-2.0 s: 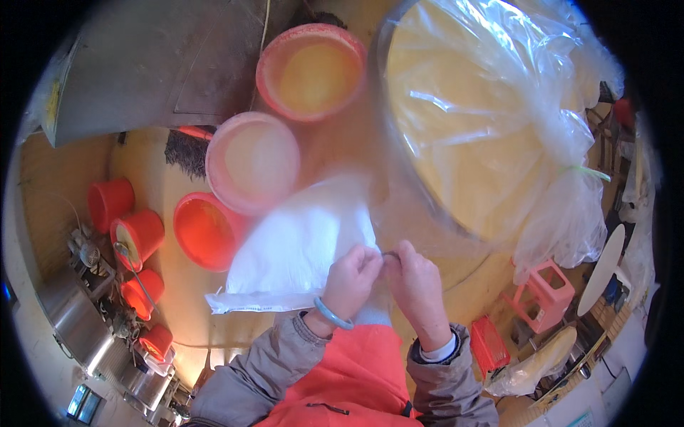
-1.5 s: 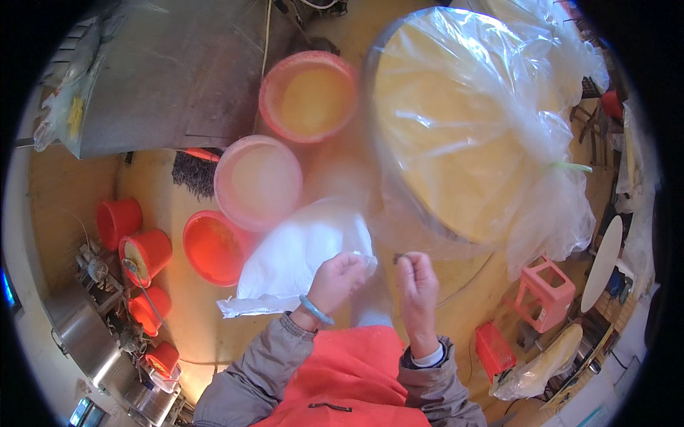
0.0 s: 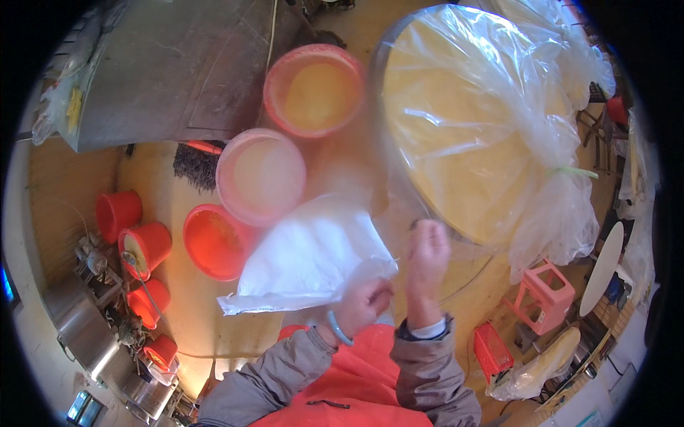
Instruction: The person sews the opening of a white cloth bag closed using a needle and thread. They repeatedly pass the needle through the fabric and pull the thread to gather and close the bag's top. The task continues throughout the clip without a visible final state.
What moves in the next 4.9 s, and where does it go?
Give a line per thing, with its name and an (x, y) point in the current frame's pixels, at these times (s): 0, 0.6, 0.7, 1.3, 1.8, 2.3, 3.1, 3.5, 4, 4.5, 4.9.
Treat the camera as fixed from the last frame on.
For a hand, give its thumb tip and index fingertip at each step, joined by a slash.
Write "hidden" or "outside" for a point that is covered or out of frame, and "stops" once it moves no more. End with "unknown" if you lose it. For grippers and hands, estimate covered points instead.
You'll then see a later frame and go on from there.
white woven sack: (308, 256) (293, 256) (291, 257) (291, 260) (297, 259) (296, 256) (296, 254) (296, 250) (299, 251) (299, 250) (299, 246)
small dark metal blade: (415, 225) (402, 290) (405, 297) hidden hidden hidden hidden hidden hidden hidden hidden
left hand: (377, 275)/(382, 271) (338, 269)/(345, 268) (339, 269)/(347, 268) (351, 251)/(355, 253) (374, 270)/(372, 252) (369, 249)/(373, 253) (368, 249)/(364, 250) (362, 244)/(363, 248) (369, 251)/(369, 252) (370, 253)/(369, 251) (365, 257)/(371, 250)
right hand: (406, 233)/(405, 239) (408, 279)/(402, 285) (406, 278)/(400, 284) (384, 259)/(382, 262) (386, 260)/(382, 264) (393, 258)/(389, 257) (377, 248)/(380, 248) (387, 260)/(384, 261) (380, 258)/(381, 261) (379, 254)/(378, 257) (381, 263)/(383, 259)

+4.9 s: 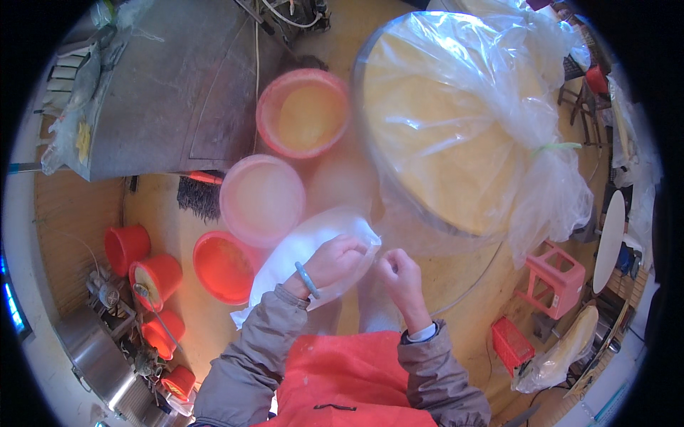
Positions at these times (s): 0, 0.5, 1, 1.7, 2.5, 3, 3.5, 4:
white woven sack: (301, 253) (305, 250) (304, 255) (308, 251) (357, 248) (354, 268) (351, 243) (353, 249)
left hand: (363, 256)/(368, 250) (362, 256)/(365, 251) (363, 262)/(365, 258) (359, 251)/(361, 255) (345, 227)/(343, 232) (358, 229)/(355, 236) (352, 223)/(350, 229) (354, 223)/(355, 231)
right hand: (380, 261)/(382, 258) (376, 261)/(376, 258) (388, 263)/(388, 270) (395, 257)/(391, 259) (371, 245)/(367, 246) (380, 254)/(377, 253) (372, 236)/(367, 234) (372, 238)/(368, 235)

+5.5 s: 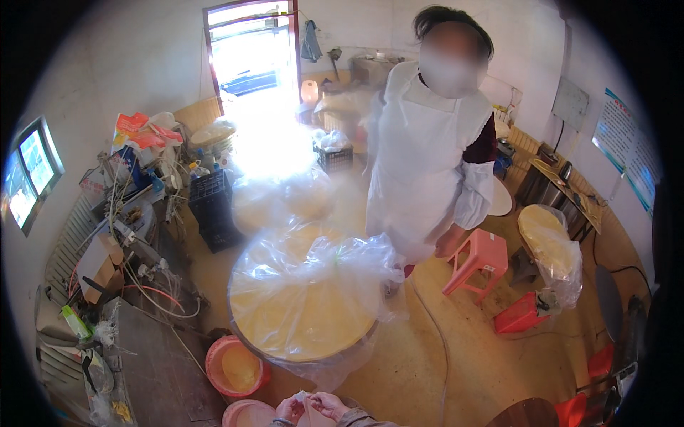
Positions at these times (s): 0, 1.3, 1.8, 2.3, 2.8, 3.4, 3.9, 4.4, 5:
white woven sack: (311, 413) (317, 423) (316, 425) (302, 424) (288, 418) (283, 419) (279, 417) stops
left hand: (294, 396)/(299, 396) (311, 401)/(301, 399) (307, 396)/(305, 398) (292, 401)/(298, 403) stops

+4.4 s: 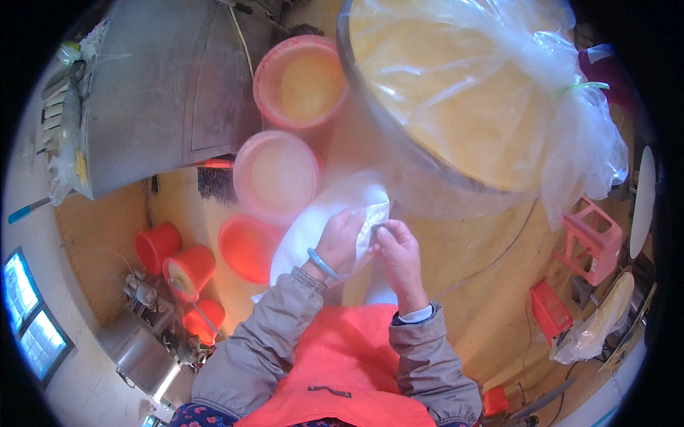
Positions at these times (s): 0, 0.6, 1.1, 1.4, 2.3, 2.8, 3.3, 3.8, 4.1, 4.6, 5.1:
small dark metal blade: (377, 227) (377, 228) (376, 227) (374, 227) (371, 228) (367, 235) (383, 238) (390, 246) (394, 251) (402, 260) (413, 243)
left hand: (363, 213)/(372, 221) (364, 214)/(370, 224) (363, 213)/(367, 223) (363, 214)/(365, 224) (356, 217)/(365, 222) (353, 219)/(361, 223) (356, 224)/(365, 228) (362, 237)/(366, 229) (375, 238)/(375, 232) (372, 233)/(375, 230) (379, 236)/(378, 235)
right hand: (381, 229)/(377, 225) (380, 230)/(377, 224) (379, 228)/(376, 224) (379, 229)/(376, 224) (375, 227)/(372, 224) (370, 233)/(366, 231) (388, 232)/(386, 233) (386, 238)/(386, 236) (384, 236)/(385, 240) (394, 230)/(388, 241) (418, 229)/(410, 229)

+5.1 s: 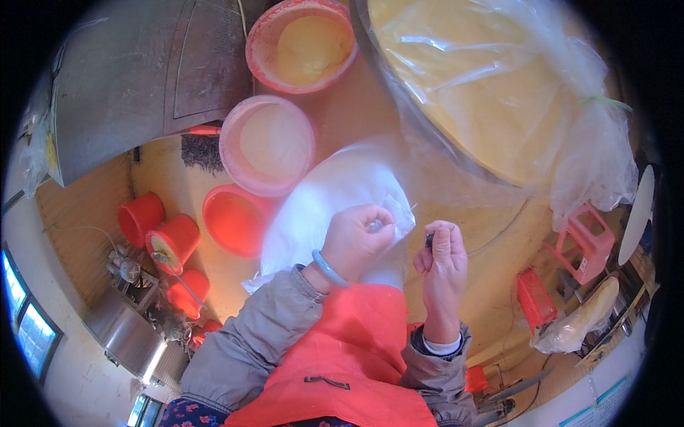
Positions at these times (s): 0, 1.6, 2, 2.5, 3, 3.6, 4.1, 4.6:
small dark metal blade: (430, 241) (445, 211) (403, 227) (404, 226) (399, 237) (390, 237) (396, 231) (411, 233)
left hand: (391, 228)/(389, 226) (381, 243)/(384, 241) (375, 241)/(375, 235) (371, 239)/(376, 238) (385, 234)/(389, 233) (379, 239)/(381, 239) (381, 245)/(383, 239) (383, 246)/(389, 247)
right hand: (437, 226)/(428, 225) (449, 215)/(441, 217) (404, 231)/(402, 232) (408, 227)/(403, 234) (403, 237)/(406, 241) (396, 236)/(400, 239) (397, 230)/(395, 234) (418, 229)/(411, 235)

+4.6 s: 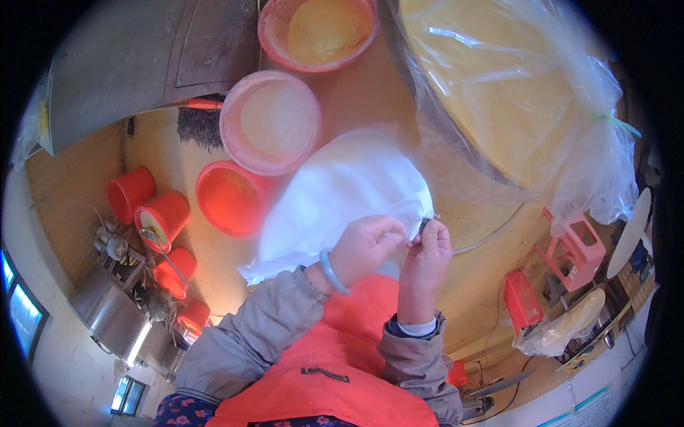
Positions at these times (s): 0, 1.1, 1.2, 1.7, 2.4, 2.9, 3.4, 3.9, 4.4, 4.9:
white woven sack: (337, 201) (338, 203) (337, 203) (335, 202) (334, 195) (342, 194) (344, 191) (349, 186) (347, 189) (344, 187)
small dark metal blade: (424, 224) (441, 240) (429, 244) (420, 239) (425, 239) (425, 239) (422, 238) (423, 237) (422, 224) (395, 214)
left hand: (397, 235)/(403, 236) (398, 245)/(387, 251) (394, 242)/(383, 249) (390, 237)/(382, 241) (388, 216)/(395, 202) (396, 223)/(397, 217) (394, 232)/(386, 227) (391, 223)/(394, 205) (388, 204)/(388, 208) (379, 196)/(380, 212)
right hand: (432, 221)/(424, 226) (450, 222)/(442, 234) (437, 226)/(433, 235) (421, 218)/(417, 226) (429, 217)/(424, 226) (428, 217)/(424, 226) (426, 217)/(423, 227) (425, 216)/(421, 222) (430, 215)/(419, 207) (397, 217)/(394, 210)

